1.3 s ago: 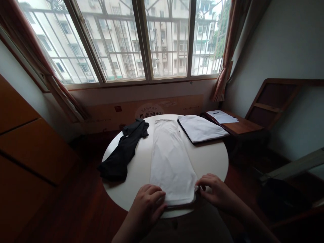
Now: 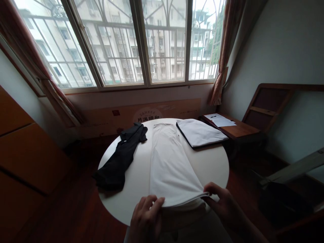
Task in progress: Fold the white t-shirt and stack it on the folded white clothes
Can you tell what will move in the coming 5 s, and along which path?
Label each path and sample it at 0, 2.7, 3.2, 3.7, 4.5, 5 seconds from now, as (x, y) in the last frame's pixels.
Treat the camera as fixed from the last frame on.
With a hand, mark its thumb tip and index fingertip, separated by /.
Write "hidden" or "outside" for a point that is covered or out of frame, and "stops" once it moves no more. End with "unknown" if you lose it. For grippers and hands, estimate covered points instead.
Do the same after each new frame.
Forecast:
white t-shirt: (172, 167) (174, 176) (173, 179) (173, 183) (169, 168) (170, 168)
right hand: (202, 195)/(205, 197) (211, 217)/(210, 220) unknown

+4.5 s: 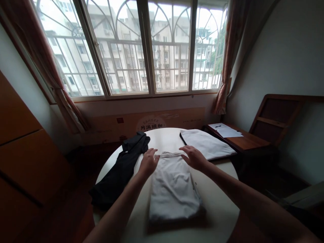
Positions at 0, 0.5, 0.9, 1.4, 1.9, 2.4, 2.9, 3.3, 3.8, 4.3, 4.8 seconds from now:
white t-shirt: (173, 186) (174, 186) (174, 186) (174, 186) (174, 186) (174, 186) (174, 186) (174, 186) (175, 184) (175, 181) (176, 177)
left hand: (158, 156)/(158, 153) (173, 207)/(170, 186) outside/(202, 217) (191, 234)/(200, 218) (190, 229)/(199, 219) outside/(204, 216) (202, 240)/(210, 229) (175, 236)/(185, 220) (151, 217)/(163, 211) (155, 205)/(157, 208) (154, 202)/(163, 188)
right hand: (183, 157)/(179, 151) (189, 202)/(184, 188) (170, 183)/(162, 174) (163, 163)/(159, 157) (155, 172)/(151, 162) (170, 170)/(164, 160) (176, 167)/(172, 159) (184, 170)/(178, 158) (209, 215)/(195, 202) (206, 195)/(201, 199) (200, 199)/(197, 193)

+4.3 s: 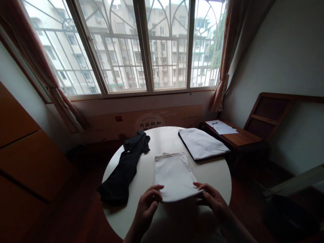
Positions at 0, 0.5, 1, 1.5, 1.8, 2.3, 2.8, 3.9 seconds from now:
white t-shirt: (175, 178) (175, 175) (175, 173) (189, 169) (203, 149) (197, 120) (201, 139) (198, 143)
left hand: (159, 200)/(160, 202) (157, 197)/(166, 185) (160, 188)/(162, 187) (175, 150)/(173, 151) (190, 110)/(187, 114) (198, 122)/(199, 122) (203, 148)/(205, 150) (198, 187)/(199, 187)
right hand: (202, 190)/(198, 193) (197, 193)/(195, 188) (199, 190)/(194, 191) (222, 151)/(214, 151) (220, 112)/(219, 112) (216, 121)/(214, 120) (222, 148)/(218, 148) (195, 141)/(195, 136)

